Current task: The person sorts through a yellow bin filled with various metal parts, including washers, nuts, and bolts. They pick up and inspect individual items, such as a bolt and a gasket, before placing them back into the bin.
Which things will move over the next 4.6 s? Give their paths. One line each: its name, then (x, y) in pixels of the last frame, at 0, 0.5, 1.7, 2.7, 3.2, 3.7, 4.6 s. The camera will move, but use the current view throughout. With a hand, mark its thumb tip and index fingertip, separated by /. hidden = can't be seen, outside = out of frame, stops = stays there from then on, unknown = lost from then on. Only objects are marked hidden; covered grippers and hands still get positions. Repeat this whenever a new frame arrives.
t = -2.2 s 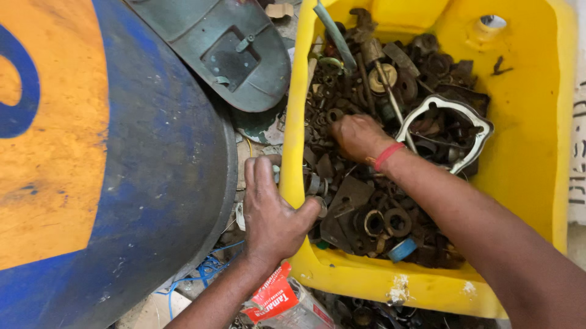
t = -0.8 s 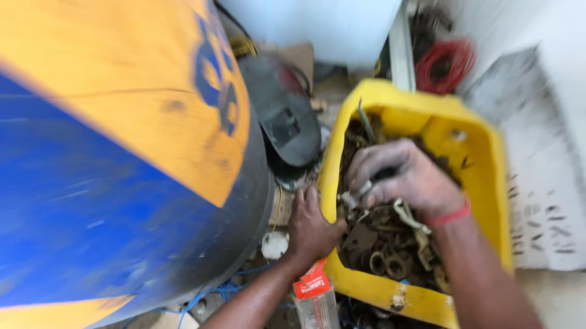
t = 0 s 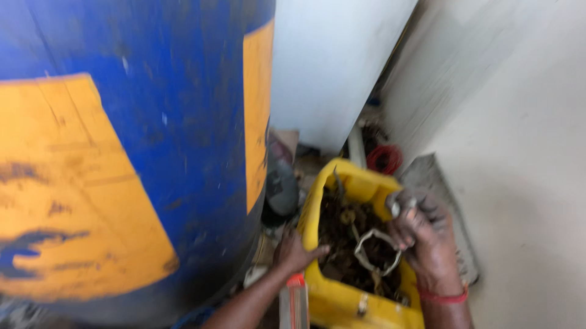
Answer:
short silver bolt: (396, 208) hidden hidden hidden (330, 221) hidden hidden
bolt with round washer: hidden (321, 236) (320, 227) (327, 219) (319, 215) (312, 220) (314, 214)
left hand: (326, 250)/(294, 230) (318, 241)/(324, 218) (320, 224)/(320, 224) (322, 208)/(329, 219) (305, 197)/(327, 215) (301, 196)/(332, 217) (309, 210)/(318, 209)
right hand: (407, 207)/(402, 200) (354, 215)/(338, 211) (330, 240)/(324, 215) (362, 201)/(340, 203) (337, 221)/(331, 220) (330, 223)/(324, 220) (359, 210)/(339, 205)

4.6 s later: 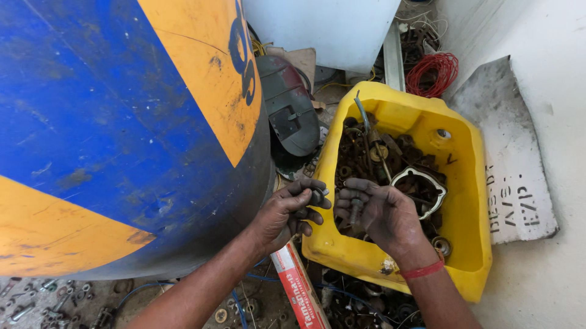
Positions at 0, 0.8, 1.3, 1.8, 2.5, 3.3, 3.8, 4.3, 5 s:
short silver bolt: hidden hidden (330, 199) (329, 209) (337, 196) hidden hidden hidden (324, 215)
bolt with round washer: (317, 196) (309, 210) hidden hidden hidden (315, 183) hidden hidden (307, 195)
long dark stud with nut: (356, 210) hidden hidden hidden hidden (363, 207) (362, 197) (360, 207) (344, 221)
left hand: (309, 192)/(322, 188) (303, 170)/(331, 178) (316, 173)/(320, 168) (318, 172)/(324, 168) (315, 172)/(322, 175) (325, 185)/(324, 178) (321, 182)/(318, 185) (314, 176)/(317, 178) (310, 186)/(312, 193)
right hand: (374, 186)/(348, 181) (321, 228)/(323, 208) (332, 212)/(327, 204) (329, 218)/(333, 220) (339, 199)/(334, 201) (359, 182)/(351, 193) (364, 174)/(357, 186) (350, 185)/(343, 191) (329, 217)/(323, 220)

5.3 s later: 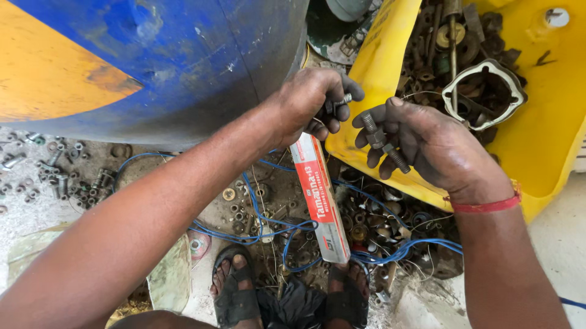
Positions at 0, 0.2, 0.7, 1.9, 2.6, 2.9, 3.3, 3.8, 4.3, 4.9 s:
rusty flat plate with holes: hidden hidden hidden (387, 128) (387, 128) (387, 128) (387, 128) (392, 130) (438, 34) (444, 38)
left hand: (339, 91)/(357, 96) (344, 87)/(356, 102) (348, 63)/(352, 84) (437, 36)/(436, 13) (438, 26)/(441, 4) (443, 21)/outside (447, 15)/outside (443, 21)/(443, 1) (445, 16)/outside (440, 19)/outside
right hand: (396, 104)/(364, 122) (392, 109)/(364, 124) (297, 194)/(295, 182) (436, 77)/(441, 68) (340, 151)/(324, 125) (408, 84)/(404, 66) (375, 109)/(372, 105) (408, 124)/(400, 120) (453, 28)/(463, 32) (379, 156)/(359, 140)

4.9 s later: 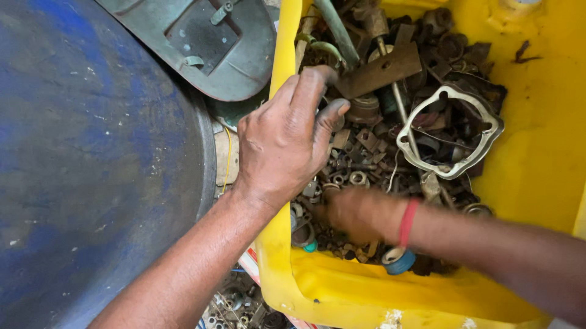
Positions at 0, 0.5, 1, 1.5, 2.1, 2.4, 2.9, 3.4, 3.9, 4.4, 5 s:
right hand: (346, 230)/(321, 207) (349, 180)/(349, 152) (367, 116)/(362, 103) (380, 102)/(387, 107) (375, 177)/(376, 159) (380, 156)/(377, 149) (354, 175)/(345, 164) (355, 144)/(356, 138) (393, 112)/(393, 112) (339, 170)/(320, 165) (348, 190)/(351, 190)

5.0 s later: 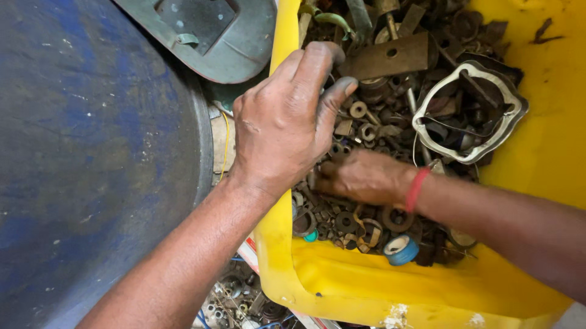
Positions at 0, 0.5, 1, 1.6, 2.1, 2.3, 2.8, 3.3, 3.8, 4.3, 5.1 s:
small green cap: (310, 236) (310, 236) (310, 236) (310, 236) (310, 236) (310, 236) (329, 186) (350, 54) hidden hidden hidden
left hand: (348, 83)/(327, 61) (349, 80)/(327, 61) (351, 80)/(330, 61) (354, 79)/(335, 56) (354, 85)/(337, 65) (353, 91)/(336, 71) (351, 89)/(336, 66) (359, 80)/(343, 58) (359, 78)/(340, 58) (345, 84)/(331, 65) (352, 82)/(334, 66)
right hand: (349, 182)/(352, 183) (343, 194)/(349, 191) (352, 105)/(363, 96) (340, 153)/(338, 127) (335, 171)/(321, 163) (309, 222)/(276, 222) (336, 175)/(326, 159) (377, 73)/(376, 59) (351, 140)/(358, 148) (368, 203)/(347, 181) (358, 212)/(347, 197)

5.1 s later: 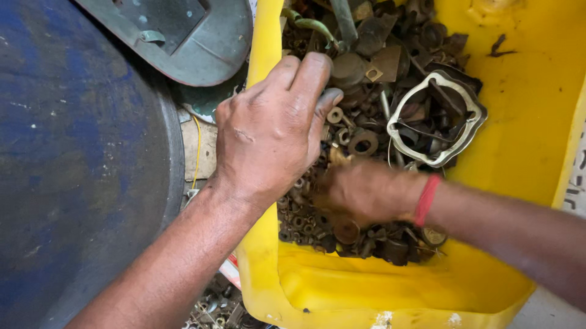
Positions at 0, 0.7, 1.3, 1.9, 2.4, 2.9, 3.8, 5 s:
blue tape roll: hidden hidden (348, 50) (378, 66) stops
left hand: (337, 93)/(318, 77) (335, 94)/(319, 76) (336, 85)/(318, 65) (335, 98)/(326, 74) (342, 100)/(332, 76) (341, 91)/(327, 74) (352, 87)/(333, 70) (347, 130)/(359, 115)
right hand: (342, 221)/(330, 206) (345, 204)/(327, 178) (357, 90)/(359, 53) (449, 171)/(477, 151) (422, 181)/(459, 167) (356, 181)/(351, 164) (384, 102)/(388, 93) (398, 106)/(401, 105)

